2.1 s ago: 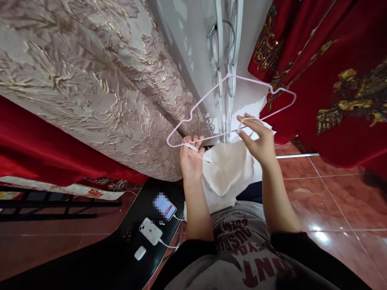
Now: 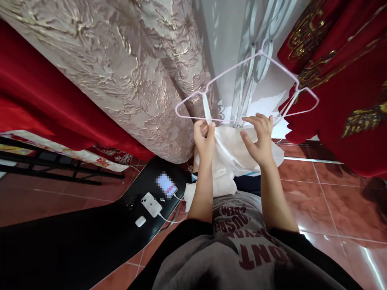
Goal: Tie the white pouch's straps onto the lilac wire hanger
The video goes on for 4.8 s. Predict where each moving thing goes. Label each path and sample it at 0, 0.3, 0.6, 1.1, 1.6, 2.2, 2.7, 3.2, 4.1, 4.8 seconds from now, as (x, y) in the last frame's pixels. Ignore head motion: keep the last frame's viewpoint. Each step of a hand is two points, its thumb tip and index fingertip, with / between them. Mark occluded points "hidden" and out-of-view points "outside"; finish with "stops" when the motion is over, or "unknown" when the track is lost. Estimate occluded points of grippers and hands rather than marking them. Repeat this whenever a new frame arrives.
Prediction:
lilac wire hanger: (251, 90) (252, 90) (253, 91) (242, 87) (248, 88) (256, 91) (253, 92) (254, 91) (255, 93) (250, 90)
white fabric pouch with straps: (236, 155) (234, 155) (243, 155) (234, 157) (248, 152) (236, 154) (237, 157) (245, 156) (237, 157) (245, 157)
left hand: (212, 119)/(206, 121) (216, 118)/(205, 111) (207, 100)/(192, 88) (212, 111)/(214, 121) (218, 114)/(218, 122) (192, 126)/(188, 122) (202, 95)/(207, 96) (198, 112)/(202, 123) (197, 123)/(207, 131) (209, 110)/(215, 120)
right hand: (240, 132)/(240, 120) (242, 133)/(241, 121) (247, 126)/(242, 124) (247, 133)/(250, 115) (332, 91)/(343, 76) (261, 123)/(255, 124) (259, 128)/(254, 128) (316, 117)/(319, 106) (252, 130)/(242, 125) (283, 123)/(290, 107)

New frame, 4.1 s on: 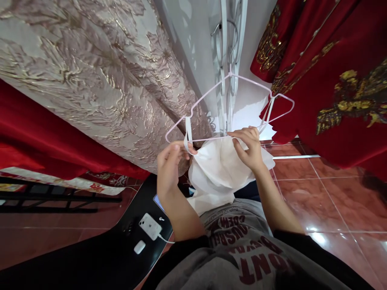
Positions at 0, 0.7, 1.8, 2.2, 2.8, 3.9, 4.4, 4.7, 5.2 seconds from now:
white fabric pouch with straps: (223, 168) (229, 167) (218, 164) (220, 167) (232, 165) (235, 162) (227, 163) (224, 167) (213, 164)
left hand: (178, 142)/(191, 147) (188, 129)/(198, 136) (167, 141)/(162, 135) (186, 114)/(189, 116) (170, 133)/(182, 140) (170, 133)/(184, 141) (177, 132)/(189, 140) (197, 141)/(201, 144) (165, 131)/(159, 123)
right hand: (234, 140)/(224, 136) (259, 131)/(261, 117) (248, 129)/(238, 132) (243, 135)/(235, 135) (304, 120)/(302, 115) (289, 98)/(281, 107) (252, 120)/(249, 115) (225, 138)/(219, 135) (221, 145)/(215, 137)

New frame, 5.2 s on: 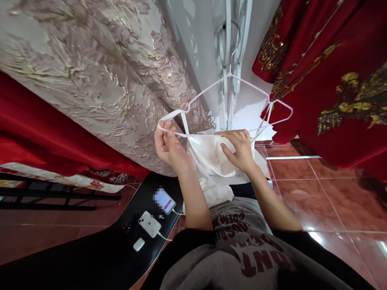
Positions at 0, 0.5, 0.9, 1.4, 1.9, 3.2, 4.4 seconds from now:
white fabric pouch with straps: (215, 161) (211, 163) (225, 161) (229, 159) (230, 168) (236, 162) (213, 163)
left hand: (169, 128)/(163, 120) (169, 131)/(166, 124) (189, 130)/(199, 136) (191, 128)/(198, 133) (198, 130)/(201, 133) (180, 129)/(189, 134) (172, 130)/(171, 125)
right hand: (222, 143)/(217, 135) (226, 143)/(221, 134) (241, 137)/(242, 122) (283, 94)/(284, 82) (232, 136)/(228, 135) (288, 121)/(300, 108) (225, 147)/(223, 131)

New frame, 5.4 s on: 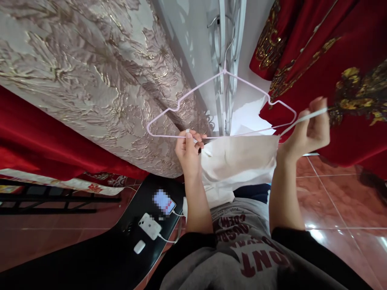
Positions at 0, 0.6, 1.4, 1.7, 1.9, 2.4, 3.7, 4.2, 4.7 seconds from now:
white fabric pouch with straps: (237, 163) (212, 165) (217, 167) (218, 165) (222, 166) (234, 163) (214, 164) (224, 164) (224, 165)
left hand: (191, 130)/(194, 134) (161, 136)/(162, 131) (182, 109)/(184, 105) (174, 116)/(167, 112) (182, 132)/(183, 127) (181, 131)/(183, 134) (181, 133)/(186, 132) (189, 131)/(193, 139) (188, 131)/(191, 139)
right hand: (305, 113)/(320, 100) (236, 137)/(231, 137) (232, 139)/(229, 137) (234, 141)/(228, 136) (234, 141)/(230, 134) (272, 105)/(274, 109) (223, 148)/(216, 135) (252, 135)/(257, 135) (271, 128)/(262, 133)

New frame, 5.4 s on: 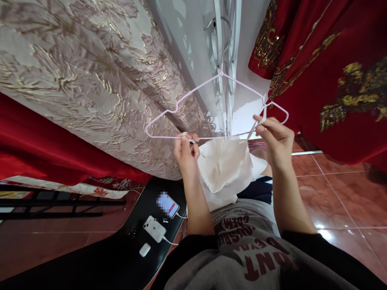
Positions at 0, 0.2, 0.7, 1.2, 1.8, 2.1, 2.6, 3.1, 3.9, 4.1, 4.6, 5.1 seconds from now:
lilac wire hanger: (219, 107) (220, 107) (221, 109) (228, 107) (225, 107) (223, 107) (226, 106) (228, 107) (218, 106) (221, 107) (227, 106) (229, 105)
white fabric pouch with straps: (224, 168) (229, 164) (226, 171) (218, 169) (226, 169) (238, 165) (228, 166) (223, 167) (226, 168) (225, 166) (235, 168) (211, 166)
left hand: (186, 133)/(189, 140) (185, 134)/(188, 141) (193, 135)/(197, 140) (180, 130)/(175, 118) (177, 135)/(179, 134) (172, 134)/(174, 132) (176, 134)/(178, 132) (164, 148)/(183, 138) (190, 135)/(196, 141) (190, 133)/(195, 140) (199, 134)/(204, 140) (157, 141)/(153, 130)
right hand: (256, 128)/(254, 121) (289, 108)/(302, 86) (231, 141)/(226, 134) (237, 144)/(234, 139) (235, 145)/(230, 137) (292, 110)/(297, 104) (239, 132)/(233, 123) (235, 140)/(228, 136) (251, 139)/(249, 142) (268, 124)/(264, 113) (250, 133)/(247, 128) (239, 138)/(237, 140)

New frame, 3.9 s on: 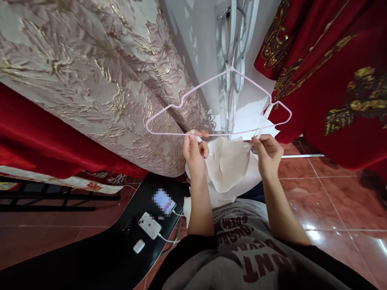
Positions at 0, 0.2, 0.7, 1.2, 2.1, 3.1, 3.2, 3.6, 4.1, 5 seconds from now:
lilac wire hanger: (225, 103) (227, 104) (234, 104) (236, 103) (235, 104) (238, 105) (236, 104) (233, 104) (230, 105) (224, 104)
white fabric pouch with straps: (229, 168) (229, 166) (238, 168) (213, 165) (233, 170) (231, 168) (231, 168) (228, 169) (218, 165) (228, 165)
left hand: (194, 131)/(200, 138) (194, 130)/(198, 137) (203, 131)/(207, 138) (158, 136)/(154, 124) (173, 137)/(179, 143) (176, 129)/(179, 138) (175, 129)/(179, 138) (207, 141)/(210, 144) (160, 132)/(162, 125) (179, 132)/(189, 139)
right hand: (255, 139)/(252, 142) (276, 124)/(273, 113) (255, 133)/(253, 128) (243, 137)/(241, 139) (287, 124)/(291, 117) (279, 122)/(278, 118) (250, 131)/(245, 126) (234, 141)/(228, 134) (239, 140)/(231, 134) (271, 109)/(276, 100)

